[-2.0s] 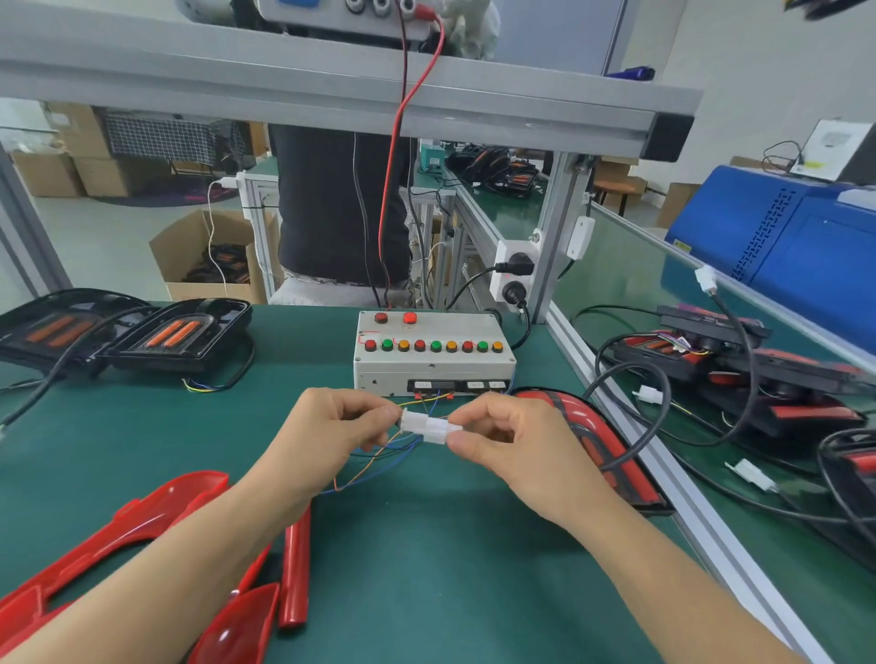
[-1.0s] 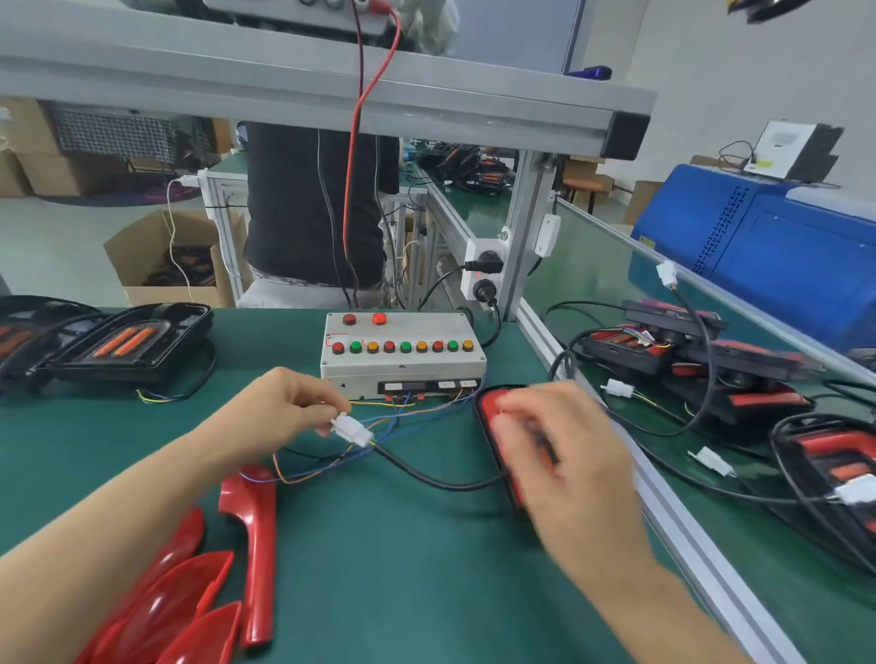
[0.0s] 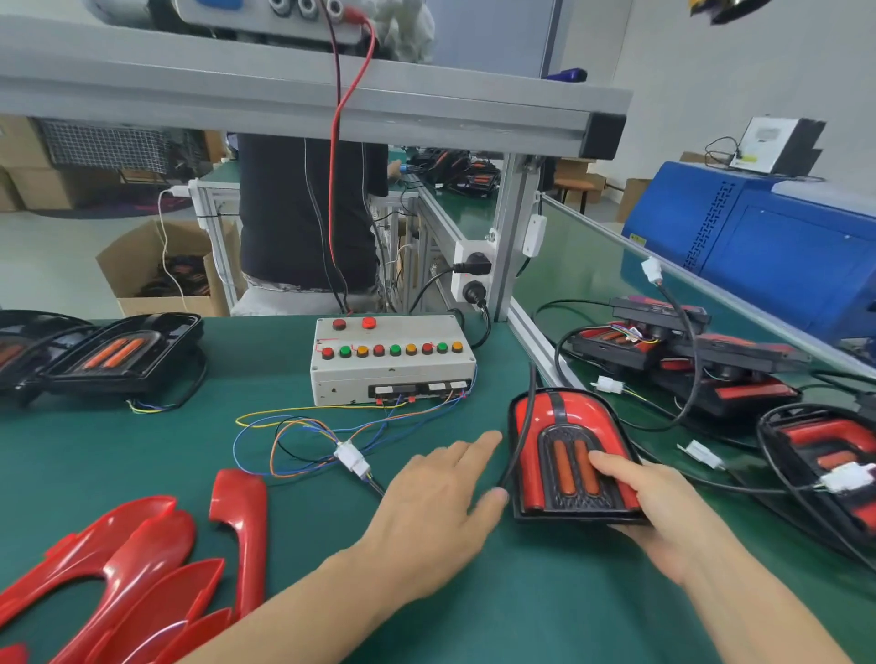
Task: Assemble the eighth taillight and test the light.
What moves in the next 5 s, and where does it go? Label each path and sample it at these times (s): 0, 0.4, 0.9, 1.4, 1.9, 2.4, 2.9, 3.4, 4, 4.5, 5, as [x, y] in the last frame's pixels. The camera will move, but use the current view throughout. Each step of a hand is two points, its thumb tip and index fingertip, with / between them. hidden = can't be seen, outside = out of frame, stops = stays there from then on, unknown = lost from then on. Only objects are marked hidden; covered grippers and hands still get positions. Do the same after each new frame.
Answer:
red and black taillight with cable: [572, 459] [605, 430] [537, 436] stops
left hand: [497, 473]/[501, 408] [440, 493]/[495, 441] [388, 413]/[423, 407] [304, 375]/[330, 330] [311, 377]/[331, 338] [432, 389]/[446, 326] [456, 399]/[438, 336] [446, 405]/[442, 340] [430, 399]/[440, 337] [422, 380]/[441, 335] [424, 378]/[443, 334]
right hand: [582, 462]/[571, 461] [620, 428]/[607, 421] [574, 428]/[553, 429] [583, 425]/[546, 414] [586, 427]/[550, 416] [584, 428]/[550, 421] [583, 428]/[547, 418] [588, 428]/[558, 413] stops

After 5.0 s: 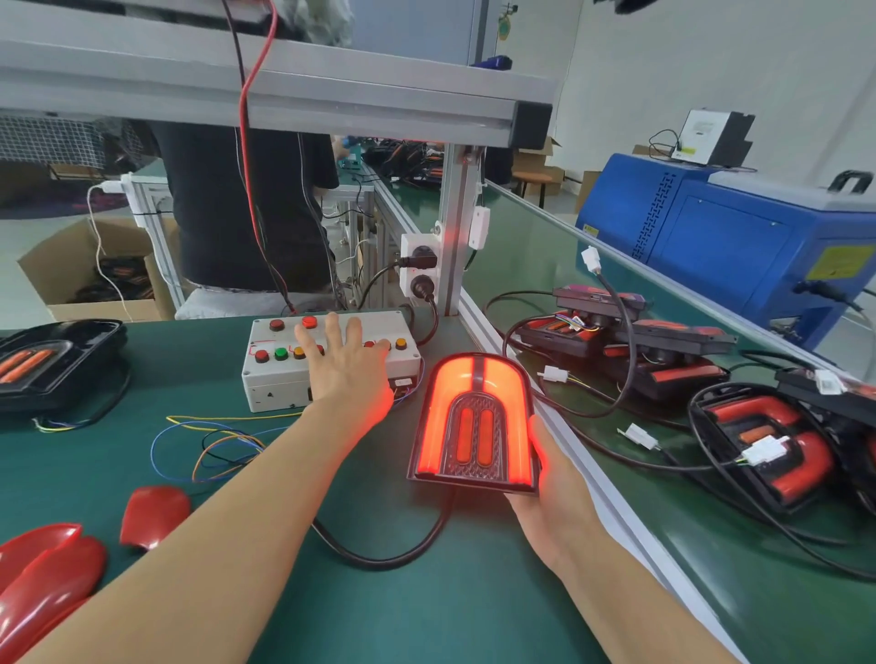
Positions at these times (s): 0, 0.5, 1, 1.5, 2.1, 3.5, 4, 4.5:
red and black taillight with cable: [475, 426] [478, 427] [479, 428] [489, 431] [489, 431] [591, 302] [674, 281] [643, 305]
left hand: [366, 377]/[385, 330] [362, 381]/[381, 329] [255, 473]/[305, 429] [282, 469]/[312, 447] [261, 453]/[298, 445] [408, 435]/[409, 421] [419, 457]/[423, 427] [422, 467]/[425, 430]
right hand: [528, 418]/[496, 409] [521, 421]/[492, 418] [496, 416]/[521, 391] [283, 492]/[305, 484] [371, 408]/[361, 426] [623, 323]/[630, 316] [712, 279]/[734, 288] [695, 276]/[709, 307]

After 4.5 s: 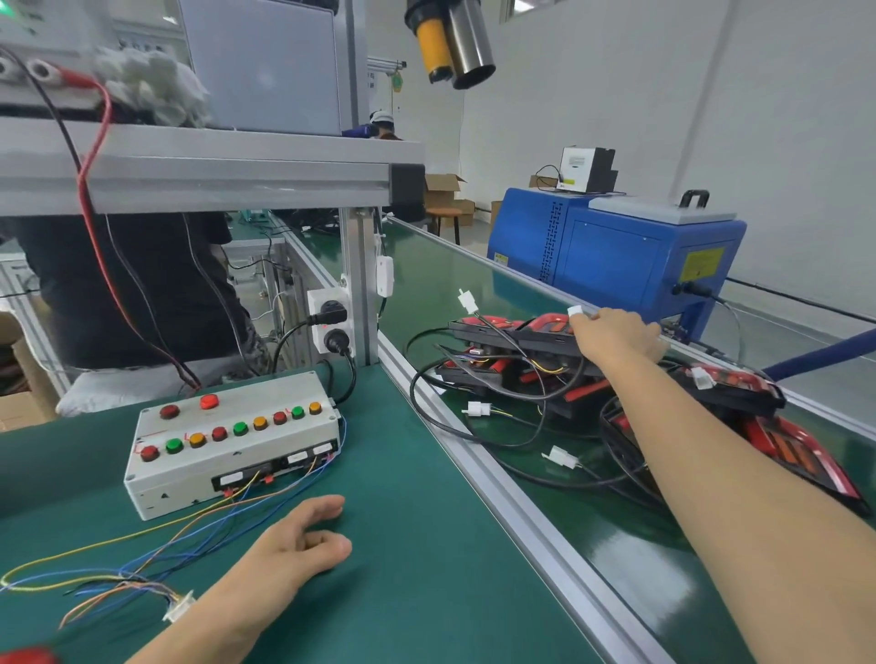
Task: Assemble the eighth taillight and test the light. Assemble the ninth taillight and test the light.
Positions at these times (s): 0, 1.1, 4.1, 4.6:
red and black taillight with cable: [545, 333] [481, 372] stops
black taillight housing with cable: outside outside [247, 491] [293, 476]
left hand: [349, 545]/[350, 501] [163, 519]/[200, 499] outside/[92, 498] outside
right hand: [582, 302]/[600, 326] [453, 435]/[426, 413] [270, 476]/[215, 477] [303, 464]/[255, 485]

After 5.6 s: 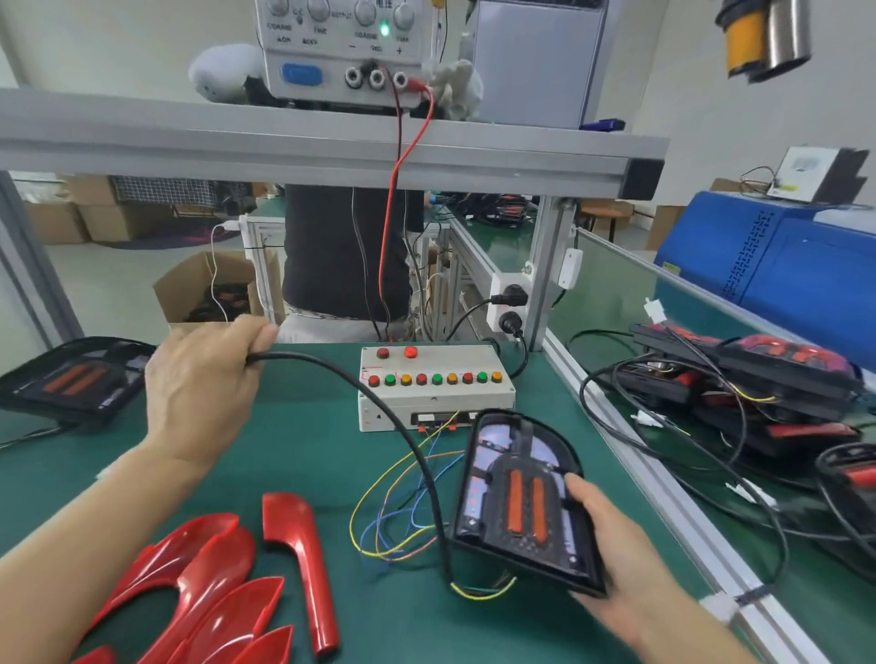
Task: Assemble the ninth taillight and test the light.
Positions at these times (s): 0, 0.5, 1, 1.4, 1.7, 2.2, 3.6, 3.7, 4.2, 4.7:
black taillight housing with cable: [527, 501] [437, 494] [498, 498] [488, 496] [491, 496] [475, 508] [489, 512] stops
curved red lens strip: [307, 561] [307, 561] [307, 561] [312, 563] [303, 565] [461, 453] [525, 462] stops
left hand: [257, 330]/[250, 337] [315, 403]/[333, 373] [292, 445]/[288, 382] [281, 551]/[328, 494] [271, 548]/[321, 500] [434, 464]/[461, 408] [483, 399]/[478, 412] [488, 407]/[471, 411] [494, 419]/[488, 419] [492, 414]/[485, 413]
right hand: [552, 476]/[524, 488] [474, 466]/[442, 477] [518, 476]/[501, 495] [503, 476]/[497, 462] [523, 483]/[514, 462] [477, 521]/[456, 460] [540, 513]/[543, 437] [525, 517]/[530, 438] [521, 532]/[510, 505] [522, 530]/[508, 516]

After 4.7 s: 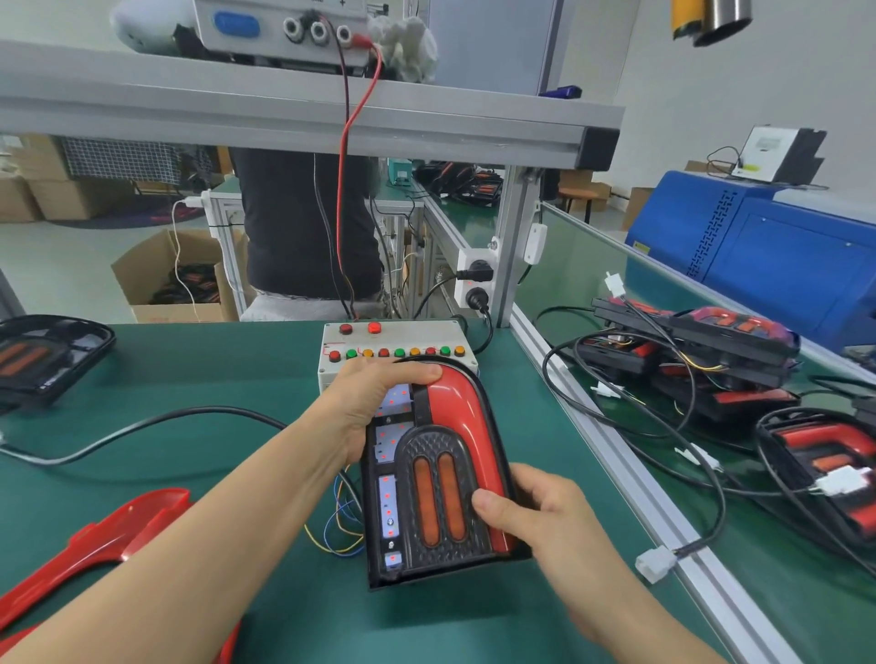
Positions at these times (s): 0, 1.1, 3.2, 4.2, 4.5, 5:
curved red lens strip: [475, 431] hidden hidden [476, 437] [460, 418] [469, 418]
curved red lens strip: hidden hidden hidden [367, 410] [396, 399] [460, 402]

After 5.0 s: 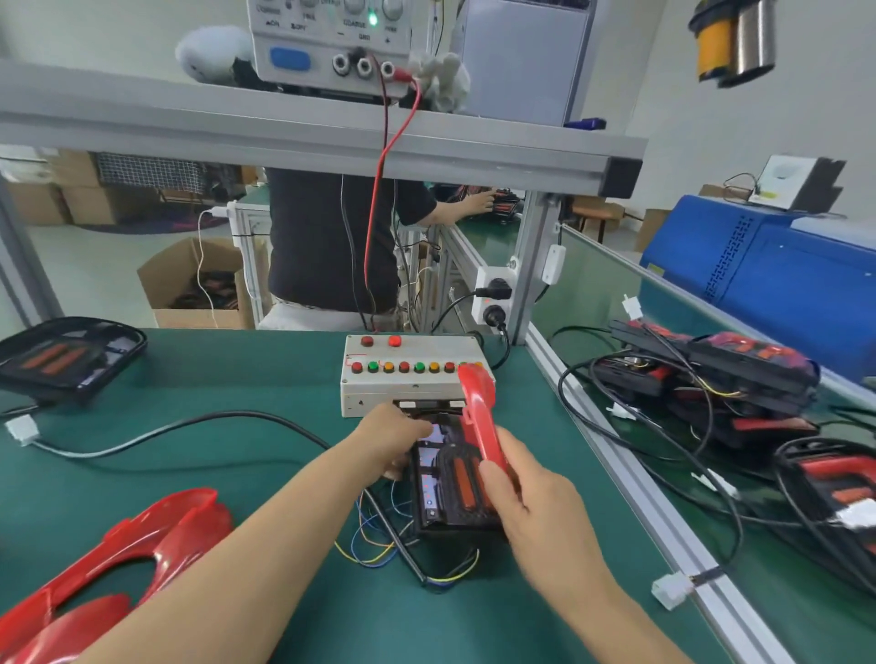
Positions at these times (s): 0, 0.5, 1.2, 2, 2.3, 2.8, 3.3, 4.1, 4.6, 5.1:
black taillight housing with cable: [458, 479] [457, 482] [477, 457] [491, 454] [473, 451] [469, 457] [479, 457] [489, 455] [487, 455] [481, 458]
curved red lens strip: [492, 434] [500, 435] [511, 443] [521, 440] [503, 421] [497, 422] [509, 427] [519, 426] [517, 426] [510, 429]
curved red lens strip: [482, 418] [469, 430] [430, 450] [439, 453] [425, 456] [439, 465] stops
left hand: [424, 434]/[417, 440] [439, 411]/[449, 424] [421, 383]/[443, 397] [446, 398]/[444, 381] [411, 387]/[413, 375] [425, 398]/[425, 387] [428, 392]/[439, 398] [424, 396]/[441, 404] [427, 393]/[436, 400] [426, 394]/[435, 398]
right hand: [483, 460]/[472, 419] [474, 475]/[473, 415] [439, 548]/[457, 481] [433, 551]/[452, 488] [480, 522]/[494, 553] [468, 531]/[442, 526] [464, 550]/[438, 534] [462, 539]/[448, 522] [466, 541]/[447, 527] [469, 545]/[449, 527]

